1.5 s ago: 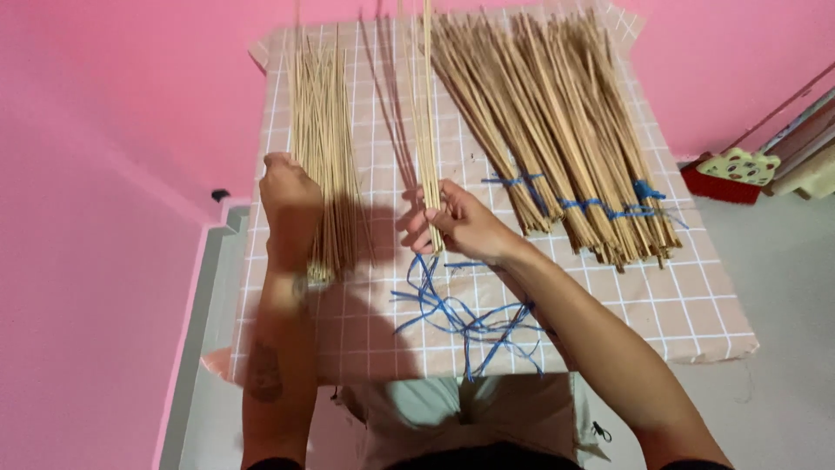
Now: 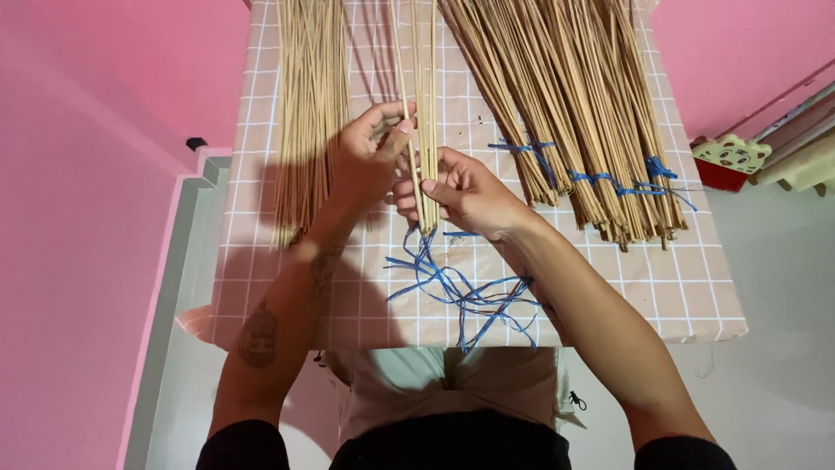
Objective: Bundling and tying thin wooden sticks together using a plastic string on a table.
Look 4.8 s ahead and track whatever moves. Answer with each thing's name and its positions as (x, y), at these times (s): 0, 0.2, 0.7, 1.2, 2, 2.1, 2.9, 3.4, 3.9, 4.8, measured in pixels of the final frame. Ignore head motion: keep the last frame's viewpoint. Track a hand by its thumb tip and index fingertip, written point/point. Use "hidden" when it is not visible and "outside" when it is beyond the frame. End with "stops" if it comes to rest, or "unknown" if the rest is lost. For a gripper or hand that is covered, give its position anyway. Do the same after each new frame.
small bunch of thin wooden sticks: (425, 111) (425, 109) (423, 108) (420, 120) (421, 114) (422, 110) (435, 87) (444, 85) (452, 82) (435, 90)
left hand: (406, 126)/(411, 108) (408, 129)/(413, 108) (411, 128)/(418, 107) (412, 126)/(407, 107) (417, 132)/(411, 107) (414, 134)/(408, 105) (392, 108)/(399, 96) (310, 155)/(301, 156) (311, 144)/(307, 146) (427, 130)/(420, 125)
right hand: (420, 182)/(405, 164) (419, 185)/(405, 165) (414, 192)/(399, 176) (413, 195)/(398, 178) (415, 192)/(402, 184) (415, 192)/(400, 179) (446, 147)/(429, 168) (451, 148)/(430, 143) (457, 143)/(437, 143) (434, 160)/(416, 162)

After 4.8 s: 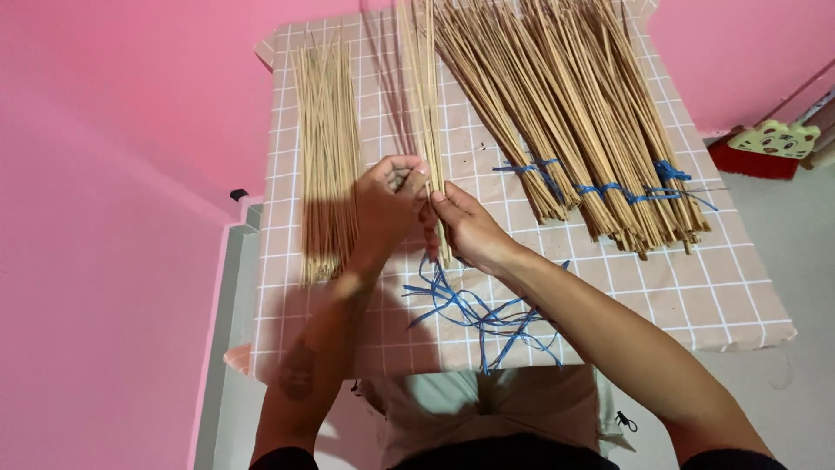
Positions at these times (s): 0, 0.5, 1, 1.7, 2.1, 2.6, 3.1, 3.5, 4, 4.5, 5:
single thin wooden stick: hidden hidden hidden (388, 93) (389, 115) (394, 120) hidden hidden hidden hidden hidden
left hand: (425, 168)/(419, 164) (339, 185)/(318, 183) (316, 175)/(317, 181) (402, 157)/(404, 156) (394, 157)/(398, 152) (406, 162)/(406, 146) (361, 152)/(349, 139) (338, 195)/(329, 198) (336, 170)/(336, 167) (425, 170)/(427, 168) (367, 151)/(366, 155)
right hand: (436, 193)/(419, 197) (450, 179)/(436, 184) (447, 178)/(434, 185) (437, 188)/(422, 198) (434, 191)/(421, 199) (425, 199)/(411, 208) (452, 175)/(437, 188) (446, 176)/(437, 192) (443, 179)/(436, 194) (427, 197)/(422, 205) (440, 189)/(430, 196)

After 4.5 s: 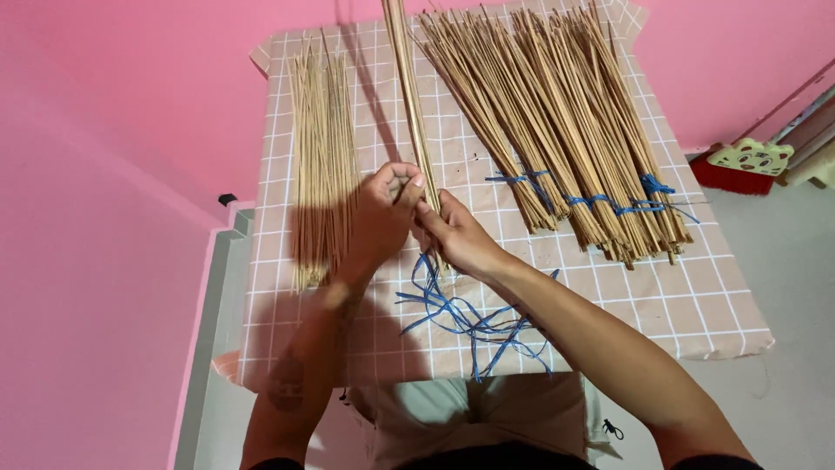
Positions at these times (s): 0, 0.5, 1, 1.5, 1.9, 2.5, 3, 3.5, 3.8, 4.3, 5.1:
small bunch of thin wooden sticks: (416, 134) (432, 134) (433, 127) (430, 129) (427, 128) (415, 137) (430, 141) (439, 137) (445, 133) (439, 130) (437, 137)
single thin wooden stick: hidden hidden hidden hidden hidden (367, 109) (401, 123) hidden hidden hidden hidden
left hand: (421, 176)/(422, 174) (363, 156)/(362, 160) (333, 190)/(322, 195) (341, 195)/(329, 199) (322, 174)/(321, 179) (397, 170)/(390, 140) (411, 171)/(404, 141) (353, 164)/(354, 165) (344, 198)/(330, 205) (339, 200)/(335, 205) (395, 168)/(385, 147)
right hand: (421, 203)/(416, 211) (435, 195)/(425, 201) (445, 180)/(428, 191) (442, 180)/(425, 195) (441, 181)/(424, 195) (429, 197)/(418, 209) (428, 203)/(411, 208) (452, 176)/(428, 185) (454, 176)/(435, 182) (452, 178)/(432, 183) (443, 186)/(426, 192)

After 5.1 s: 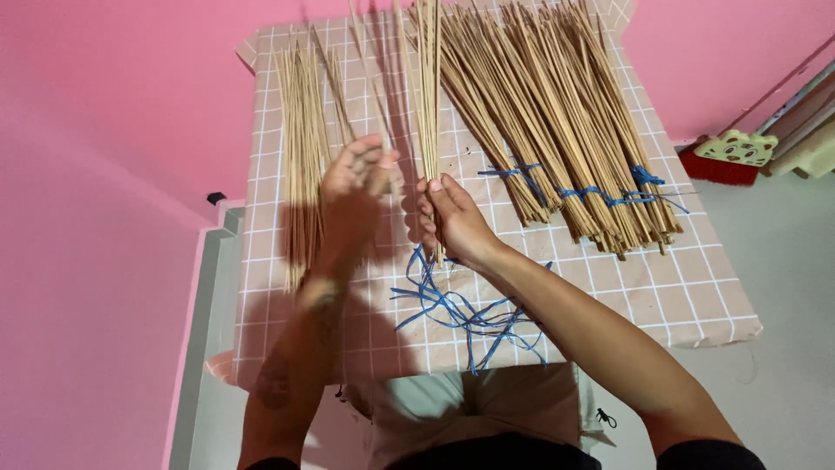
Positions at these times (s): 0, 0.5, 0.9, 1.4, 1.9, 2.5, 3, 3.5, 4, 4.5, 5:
small bunch of thin wooden sticks: (428, 131) (412, 127) (367, 96) (433, 99) (435, 91) (443, 108) (440, 104) (434, 112) (432, 113) (436, 112) (420, 117)
left hand: (387, 163)/(376, 141) (423, 171)/(370, 137) (402, 75)/(407, 134) (462, 102)/(446, 157) (456, 80)/(455, 121) (411, 88)/(412, 106) (336, 181)/(298, 165) (314, 168)/(282, 160) (289, 197)/(288, 196) (324, 159)/(314, 139) (412, 115)/(398, 87)
right hand: (436, 181)/(419, 186) (435, 183)/(417, 200) (414, 201)/(404, 205) (427, 197)/(422, 161) (434, 182)/(422, 179) (450, 167)/(434, 166) (449, 167)/(434, 165) (441, 172)/(427, 170) (440, 174)/(425, 172) (431, 175)/(419, 175) (427, 187)/(416, 188)

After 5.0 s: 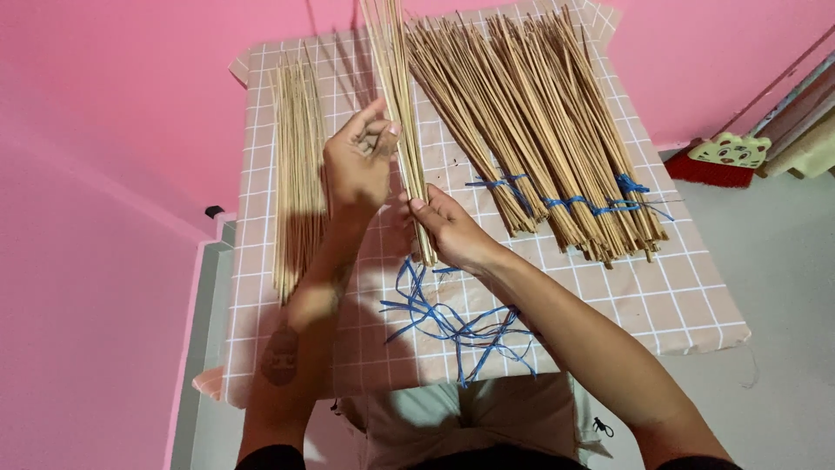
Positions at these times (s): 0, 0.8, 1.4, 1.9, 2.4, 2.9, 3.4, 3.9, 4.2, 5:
small bunch of thin wooden sticks: (406, 131) (408, 128) (404, 134) (383, 144) (409, 134) (405, 125) (389, 110) (393, 126) (380, 134) (392, 117)
single thin wooden stick: hidden hidden hidden hidden hidden hidden (294, 99) (356, 121) (345, 124) hidden
left hand: (396, 128)/(383, 101) (292, 200)/(287, 204) (318, 163)/(307, 138) (367, 145)/(354, 123) (316, 172)/(292, 157) (288, 202)/(286, 201) (313, 163)/(312, 154) (364, 165)/(370, 159) (364, 166)/(361, 157) (289, 205)/(285, 205)
right hand: (414, 198)/(403, 199) (411, 192)/(400, 201) (405, 203)/(394, 202) (397, 216)/(390, 221) (416, 193)/(404, 192) (412, 194)/(402, 195) (405, 201)/(398, 209) (408, 210)/(397, 215) (397, 216)/(387, 221) (415, 189)/(405, 195)

